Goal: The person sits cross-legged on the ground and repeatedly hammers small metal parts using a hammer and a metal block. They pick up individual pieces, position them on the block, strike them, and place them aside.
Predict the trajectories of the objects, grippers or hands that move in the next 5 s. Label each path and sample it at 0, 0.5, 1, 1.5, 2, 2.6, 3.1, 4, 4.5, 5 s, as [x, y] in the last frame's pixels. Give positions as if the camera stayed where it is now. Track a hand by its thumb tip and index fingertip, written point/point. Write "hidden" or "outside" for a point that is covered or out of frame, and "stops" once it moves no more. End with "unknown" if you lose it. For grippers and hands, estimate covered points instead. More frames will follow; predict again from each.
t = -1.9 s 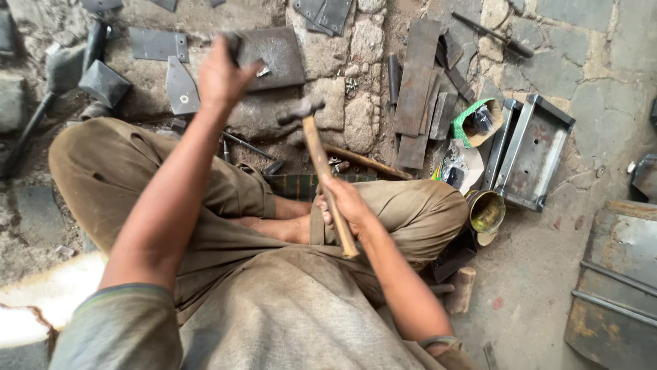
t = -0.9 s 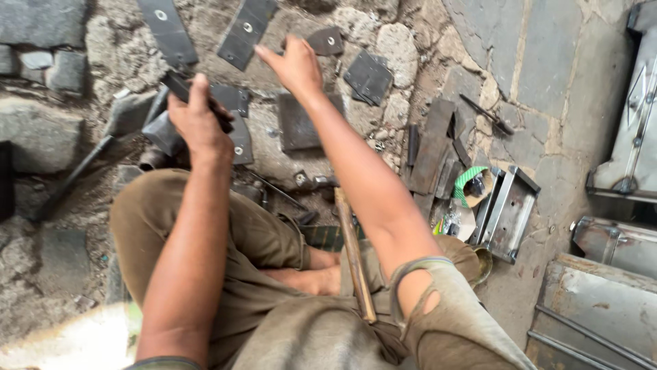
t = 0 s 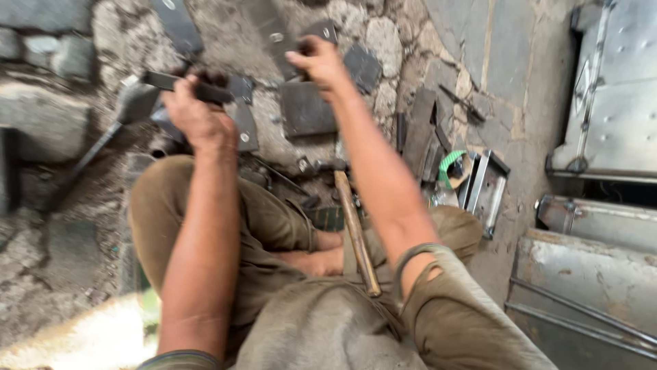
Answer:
ball-peen hammer with wooden handle: [351, 218] [351, 218] [361, 212] [403, 202] [400, 188] [410, 149] [418, 174] [424, 152] [470, 136] [401, 115]
dark steel chisel: [185, 87] [244, 67] [312, 83] [307, 89] [314, 93] [307, 82] [308, 80] [283, 75] [289, 67] [294, 87]
long rectangular metal plate with center hole: [275, 37] [335, 109] [374, 100] stops
left hand: [185, 71]/[176, 64] [261, 74]/[249, 55] [310, 97]/[311, 87] [307, 100]/[310, 93] [305, 104]/[308, 97] [307, 99]/[306, 90] [305, 94]/[301, 83] [292, 77]/[284, 70] [296, 79]/[289, 71] [296, 83]/[295, 82]
right hand: [283, 52]/[289, 39] [315, 107]/[318, 83] [336, 230]/[328, 228] [375, 232]/[370, 223] [373, 221]/[372, 214] [375, 181]/[374, 180] [385, 206]/[382, 201] [390, 181]/[383, 180] [425, 179]/[414, 171] [376, 143]/[375, 143]

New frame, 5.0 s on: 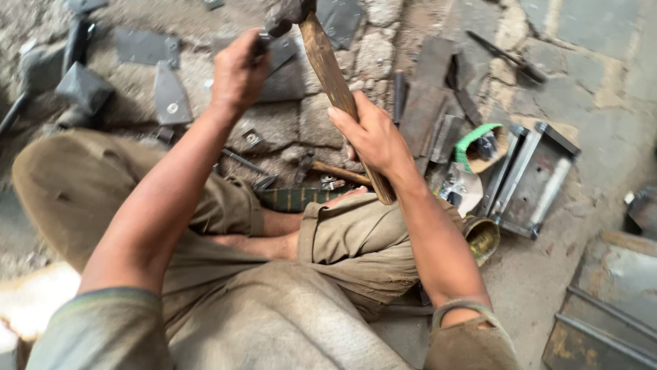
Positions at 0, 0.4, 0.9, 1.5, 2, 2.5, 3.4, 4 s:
ball-peen hammer with wooden handle: [331, 77] [363, 154] [354, 162] [355, 166] [545, 260] [380, 136] [327, 104] [366, 139]
dark steel chisel: [259, 45] [291, 25] [271, 31] [285, 42] [290, 57] [272, 29] [263, 56] [250, 28]
long rectangular metal plate with center hole: [279, 51] [271, 80] [282, 84] stops
left hand: [261, 40]/[259, 39] [300, 42]/[298, 28] [273, 54]/[275, 37] [281, 61]/[283, 48] [282, 71]/[287, 57] [275, 47]/[274, 34] [271, 61]/[266, 49] [260, 41]/[256, 27]
right hand: [336, 114]/[343, 114] [356, 174]/[352, 176] [347, 182]/[341, 183] [350, 185]/[343, 186] [591, 250]/[576, 224] [373, 174]/[367, 173] [333, 145]/[333, 143] [360, 179]/[356, 175]

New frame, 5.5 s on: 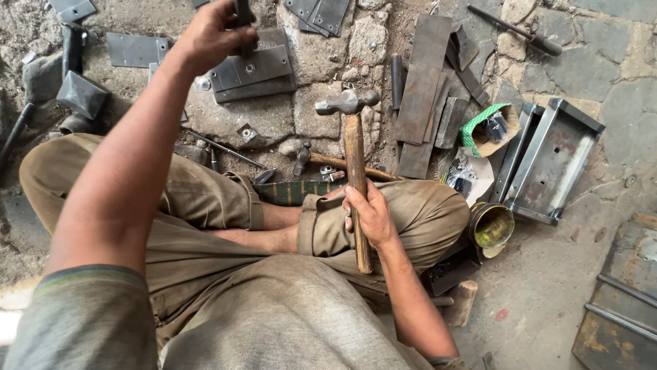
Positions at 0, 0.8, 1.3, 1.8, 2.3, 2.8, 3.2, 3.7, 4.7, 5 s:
ball-peen hammer with wooden handle: [355, 164] [535, 208] [368, 108] [382, 115] [322, 105] [362, 145] [356, 150] [359, 147] [342, 157] [328, 188]
dark steel chisel: [244, 18] [265, 42] [238, 25] [247, 21] [254, 40] [280, 17] [250, 18] [271, 27] [203, 24] [60, 48]
left hand: [254, 31]/[253, 20] [264, 57]/[259, 46] [251, 30]/[243, 16] [253, 36]/[249, 26] [261, 47]/[253, 35] [288, 25]/[285, 17] [258, 31]/[256, 16] [270, 46]/[271, 30] [206, 14]/outside [43, 25]/[44, 22]
right hand: [350, 189]/[345, 191] [624, 209]/[597, 183] [368, 153]/[364, 150] [374, 169]/[372, 164] [329, 111]/[335, 103] [354, 175]/[354, 175] [348, 181]/[346, 178] [351, 177]/[349, 178] [346, 175]/[347, 180] [299, 129]/[323, 117]

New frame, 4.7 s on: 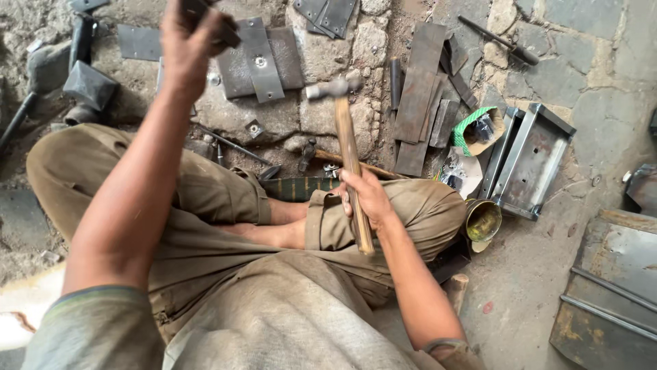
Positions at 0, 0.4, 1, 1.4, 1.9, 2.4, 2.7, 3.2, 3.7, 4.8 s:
ball-peen hammer with wooden handle: [349, 152] [335, 182] [335, 182] [335, 182] [335, 182] [335, 182] [335, 182] [365, 182] [365, 191] [360, 162]
dark steel chisel: [210, 21] [64, 38] [67, 33] [68, 31] [77, 34] [87, 26] [148, 13] [284, 35] [282, 43] [285, 41]
long rectangular metal plate with center hole: [261, 62] [261, 62] [216, 108] [212, 113] stops
short tapered rusty metal plate: hidden hidden hidden outside outside [284, 79] [263, 72] stops
left hand: [214, 12]/outside [49, 13]/[47, 11] unknown
right hand: [347, 172]/[347, 178] [300, 128]/[322, 116] [256, 131]/[262, 122] [276, 4]/outside outside [291, 81]/[267, 51] [329, 131]/[349, 98] [350, 201]/[344, 190] [351, 209]/[349, 199] [342, 189]/[345, 177]

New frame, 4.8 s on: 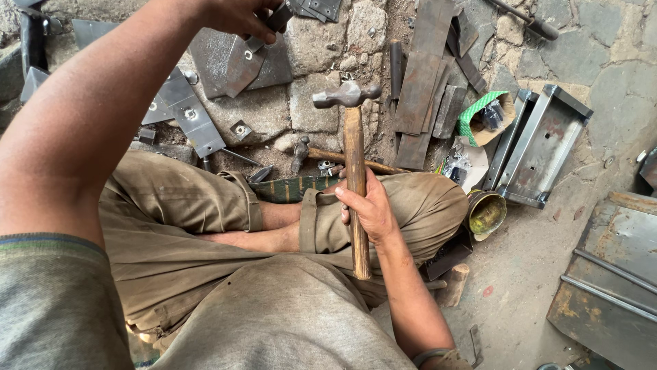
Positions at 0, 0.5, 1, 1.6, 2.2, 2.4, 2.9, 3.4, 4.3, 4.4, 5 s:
ball-peen hammer with wooden handle: [355, 166] [349, 169] [548, 254] [381, 148] [559, 269] [533, 227] [377, 127] [572, 226] [364, 168] stops
dark steel chisel: [272, 23] [274, 24] [285, 40] [258, 11] [263, 13] [262, 22] [235, 17] [241, 14] [247, 38] [249, 42] [263, 20]
short tapered rusty metal plate: [242, 65] [242, 65] [242, 65] [242, 65] [242, 65] [242, 65] [242, 65] [242, 65] [252, 60] [250, 62] [255, 67]
left hand: [272, 41]/[273, 17] [270, 43]/[267, 20] [272, 57]/[273, 42] [263, 30]/[264, 12] [260, 35]/[260, 16] [261, 41]/[261, 24] [247, 13]/[236, 2] [248, 20]/[242, 8] [236, 51]/[237, 32] [232, 46]/[241, 33] [267, 34]/[266, 23]
right hand: [338, 190]/[342, 176] [334, 194]/[338, 178] [495, 231]/[503, 208] [371, 175]/[367, 167] [571, 269]/[577, 241] [501, 199]/[502, 169] [365, 163]/[362, 155] [552, 192]/[545, 162] [353, 176]/[349, 178] [350, 180]/[346, 182] [349, 182]/[344, 184]

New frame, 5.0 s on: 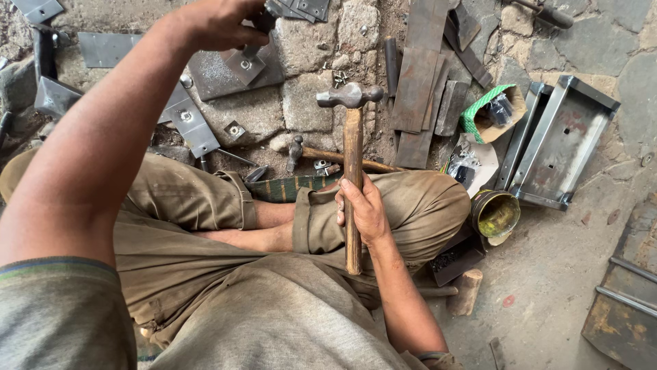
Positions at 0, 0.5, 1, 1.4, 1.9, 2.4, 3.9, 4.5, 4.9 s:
ball-peen hammer with wooden handle: [353, 164] [356, 159] [547, 270] [348, 107] [383, 140] [307, 92] [370, 135] [349, 165] [344, 168]
dark steel chisel: [260, 26] [264, 27] [278, 41] [253, 22] [264, 23] [260, 38] [212, 52] [205, 6] [248, 12]
left hand: [264, 38]/[263, 28] [267, 43]/[267, 29] [268, 55]/[271, 41] [259, 43]/[261, 26] [266, 38]/[266, 17] [259, 54]/[253, 35] [237, 54]/[202, 42] [212, 32]/[209, 14] [253, 31]/[251, 14]
right hand: [346, 181]/[341, 183] [350, 180]/[346, 181] [576, 269]/[589, 239] [338, 150]/[340, 146] [373, 183]/[369, 177] [325, 126]/[331, 123] [363, 172]/[359, 172] [343, 183]/[336, 187] [338, 185]/[331, 191]

